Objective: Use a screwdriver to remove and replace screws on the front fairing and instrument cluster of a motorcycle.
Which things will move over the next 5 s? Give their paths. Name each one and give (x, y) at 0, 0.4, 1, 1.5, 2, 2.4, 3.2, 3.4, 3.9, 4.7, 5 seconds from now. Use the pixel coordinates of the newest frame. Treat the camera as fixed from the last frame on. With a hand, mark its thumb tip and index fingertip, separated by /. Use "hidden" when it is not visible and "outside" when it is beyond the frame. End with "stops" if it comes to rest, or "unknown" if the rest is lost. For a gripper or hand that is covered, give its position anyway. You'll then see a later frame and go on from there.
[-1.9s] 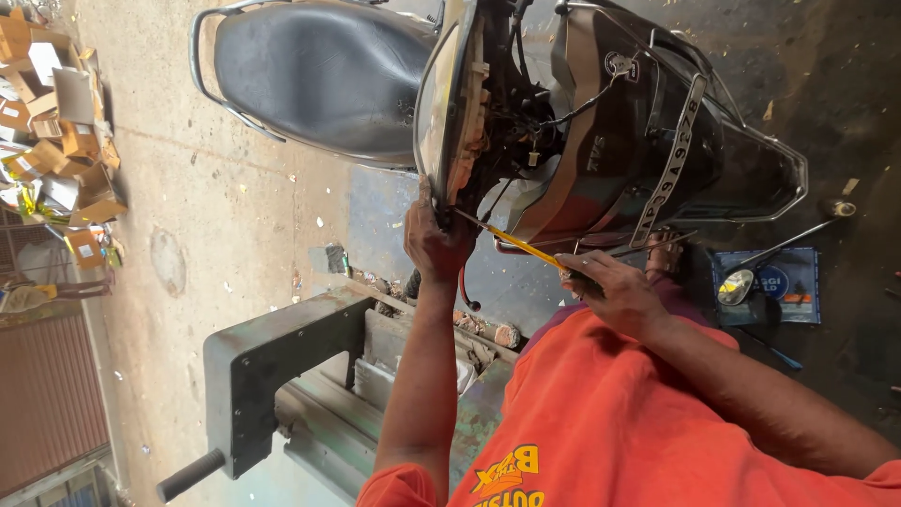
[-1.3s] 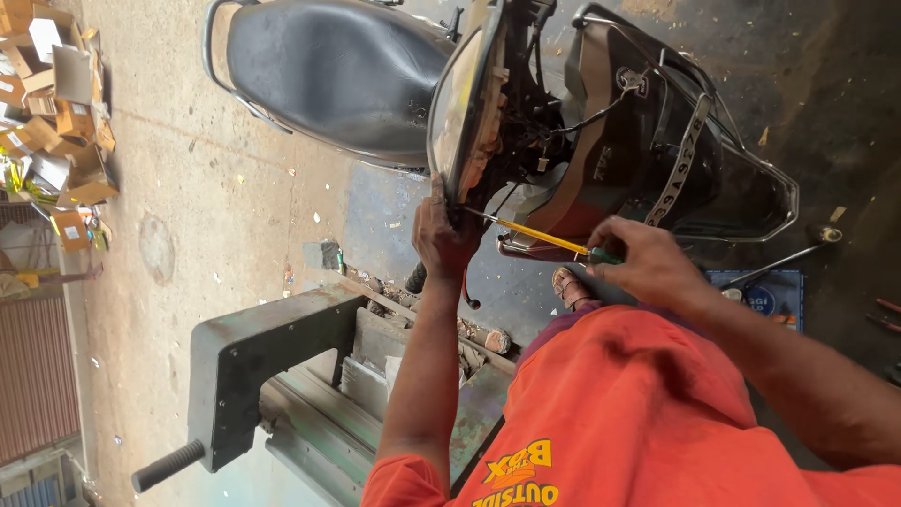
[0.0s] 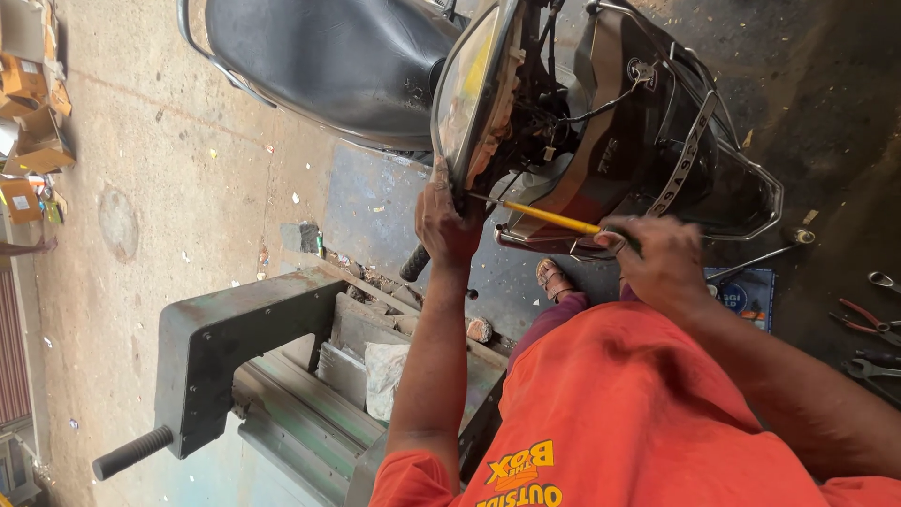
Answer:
yellow screwdriver with green handle: (555, 220) (553, 220) (550, 230) (552, 230) (556, 231) (555, 233) (545, 240) (546, 242) (546, 246) (550, 252) (557, 250)
left hand: (481, 182)/(436, 157) (480, 183)/(438, 157) (479, 185)/(438, 157) (482, 189)/(438, 160) (486, 191)/(441, 166) (489, 192)/(434, 165) (489, 186)/(433, 162) (490, 186)/(434, 159) (431, 151)/(446, 195) (446, 153)/(461, 180) (449, 148)/(467, 173)
right hand: (600, 239)/(608, 227) (594, 247)/(603, 226) (591, 251)/(590, 252) (591, 247)/(594, 248) (592, 244)/(584, 268) (592, 258)/(598, 240) (584, 264)/(579, 249) (589, 262)/(581, 264) (594, 284)/(580, 255) (594, 282)/(587, 257) (602, 274)/(584, 264)

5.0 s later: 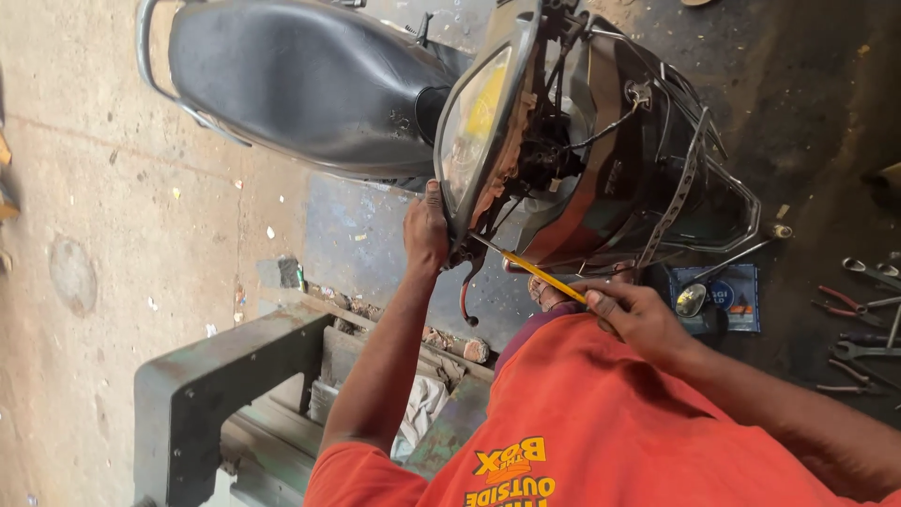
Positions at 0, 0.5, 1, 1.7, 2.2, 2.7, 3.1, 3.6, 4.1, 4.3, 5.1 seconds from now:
yellow screwdriver with green handle: (546, 277) (560, 262) (624, 104) (626, 95) (623, 76) (624, 78) (620, 81) (634, 178) (618, 175) (608, 162) (561, 177)
left hand: (431, 186)/(450, 206) (438, 166)/(428, 175) (530, 99)/(472, 81) (523, 69)/(479, 89) (499, 89)/(469, 46) (494, 84)/(473, 54) (526, 51)/(489, 38) (569, 256)/(585, 256) (547, 218)/(539, 200) (529, 214)/(492, 195) (522, 220)/(470, 200)
right hand: (592, 298)/(573, 288) (610, 284)/(599, 273) (671, 145)/(669, 114) (672, 133)/(661, 106) (690, 109)/(663, 80) (672, 87)/(654, 80) (674, 107)/(653, 102) (662, 220)/(655, 185) (636, 212)/(632, 179) (626, 198)/(627, 163) (590, 204)/(571, 184)

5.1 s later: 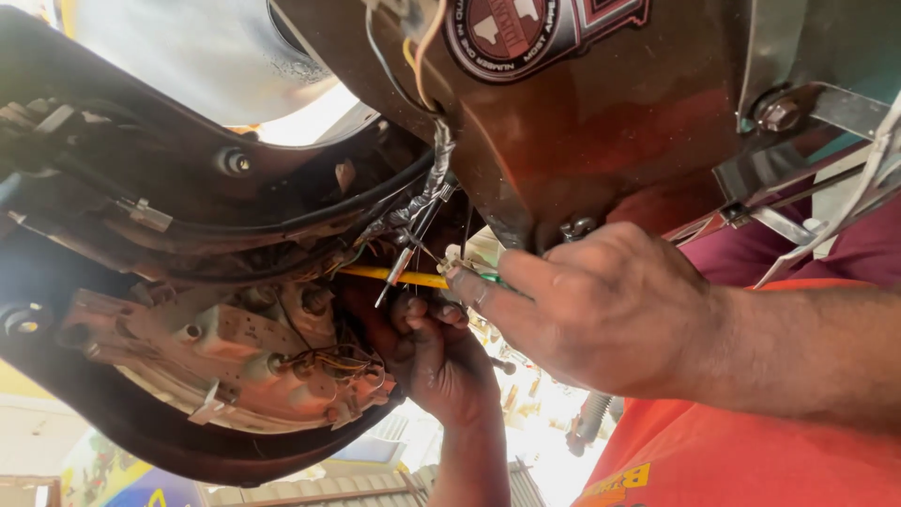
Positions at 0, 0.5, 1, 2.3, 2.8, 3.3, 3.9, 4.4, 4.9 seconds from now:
yellow screwdriver with green handle: (420, 279) (422, 296) (433, 280) (604, 310) (565, 320) (536, 334) (519, 318) (501, 320) (481, 328)
left hand: (420, 313)/(349, 281) (414, 320)/(354, 285) (400, 314)/(383, 278) (380, 289)/(375, 267) (376, 278)/(396, 263) (384, 275)/(397, 243) (424, 275)/(418, 225) (401, 280)/(401, 238) (380, 279)/(394, 242)
right hand: (513, 311)/(463, 273) (513, 325)/(466, 290) (528, 328)/(485, 284) (721, 360)/(671, 314) (681, 377)/(641, 323) (635, 409)/(608, 348) (602, 384)/(577, 335) (578, 367)/(542, 326) (566, 367)/(532, 329)

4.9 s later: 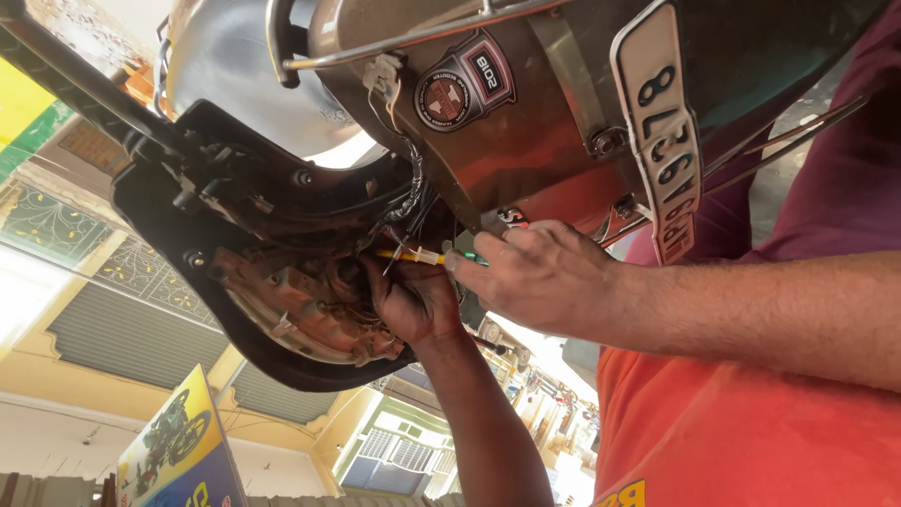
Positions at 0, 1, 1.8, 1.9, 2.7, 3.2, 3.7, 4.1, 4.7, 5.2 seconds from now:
yellow screwdriver with green handle: (425, 258) (419, 260) (417, 275) (418, 266) (400, 274) (416, 246) (457, 225) (511, 249) (576, 258) (504, 284)
left hand: (360, 257)/(365, 226) (395, 263)/(392, 239) (391, 259)/(398, 245) (396, 254)/(393, 234) (420, 253)/(408, 224) (419, 282)/(400, 243) (266, 282)/(274, 207) (325, 343)/(263, 232) (275, 352)/(270, 243) (286, 276)/(296, 215)
right hand: (493, 274)/(463, 252) (458, 278)/(457, 249) (472, 322)/(457, 289) (467, 300)/(477, 284) (449, 305)/(438, 274) (453, 260)/(477, 263) (484, 229)/(483, 208) (529, 271)/(526, 233) (574, 275)/(578, 239) (518, 297)/(497, 276)

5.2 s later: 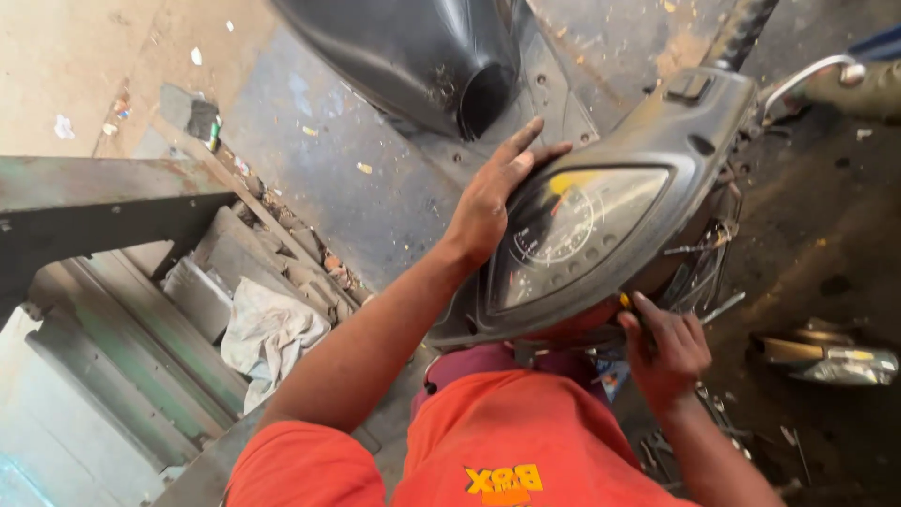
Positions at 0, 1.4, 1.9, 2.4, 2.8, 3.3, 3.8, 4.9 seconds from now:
yellow screwdriver with green handle: (625, 300) (596, 273) (585, 271) (610, 288) (691, 227) (682, 225) (690, 230) (718, 194)
left hand: (521, 151)/(537, 119) (577, 159)/(571, 124) (568, 154)/(563, 117) (602, 185)/(589, 94) (609, 202)/(615, 89) (607, 191)/(608, 84) (606, 185)/(611, 82) (587, 176)/(590, 90)
right hand: (626, 311)/(644, 296) (609, 295)/(611, 270) (611, 281)/(595, 276) (637, 324)/(633, 304) (705, 285)/(727, 263) (701, 289)/(719, 264) (714, 294)/(728, 268) (768, 245)/(763, 218)

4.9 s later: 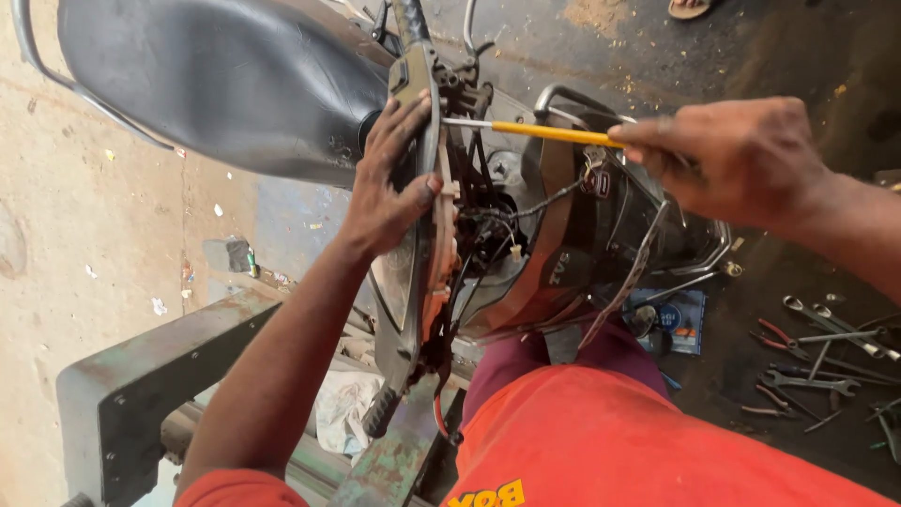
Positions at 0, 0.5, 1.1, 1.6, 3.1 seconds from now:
yellow screwdriver with green handle: (570, 135) (546, 333) (518, 349) (517, 342) (508, 341)
left hand: (439, 183)/(425, 101) (430, 340)/(391, 250) (452, 301)/(379, 273) (438, 295)/(380, 268) (380, 240)/(373, 206)
right hand: (639, 159)/(622, 137) (613, 371)/(606, 346) (576, 381)/(563, 360) (572, 378)/(561, 349) (556, 371)/(543, 350)

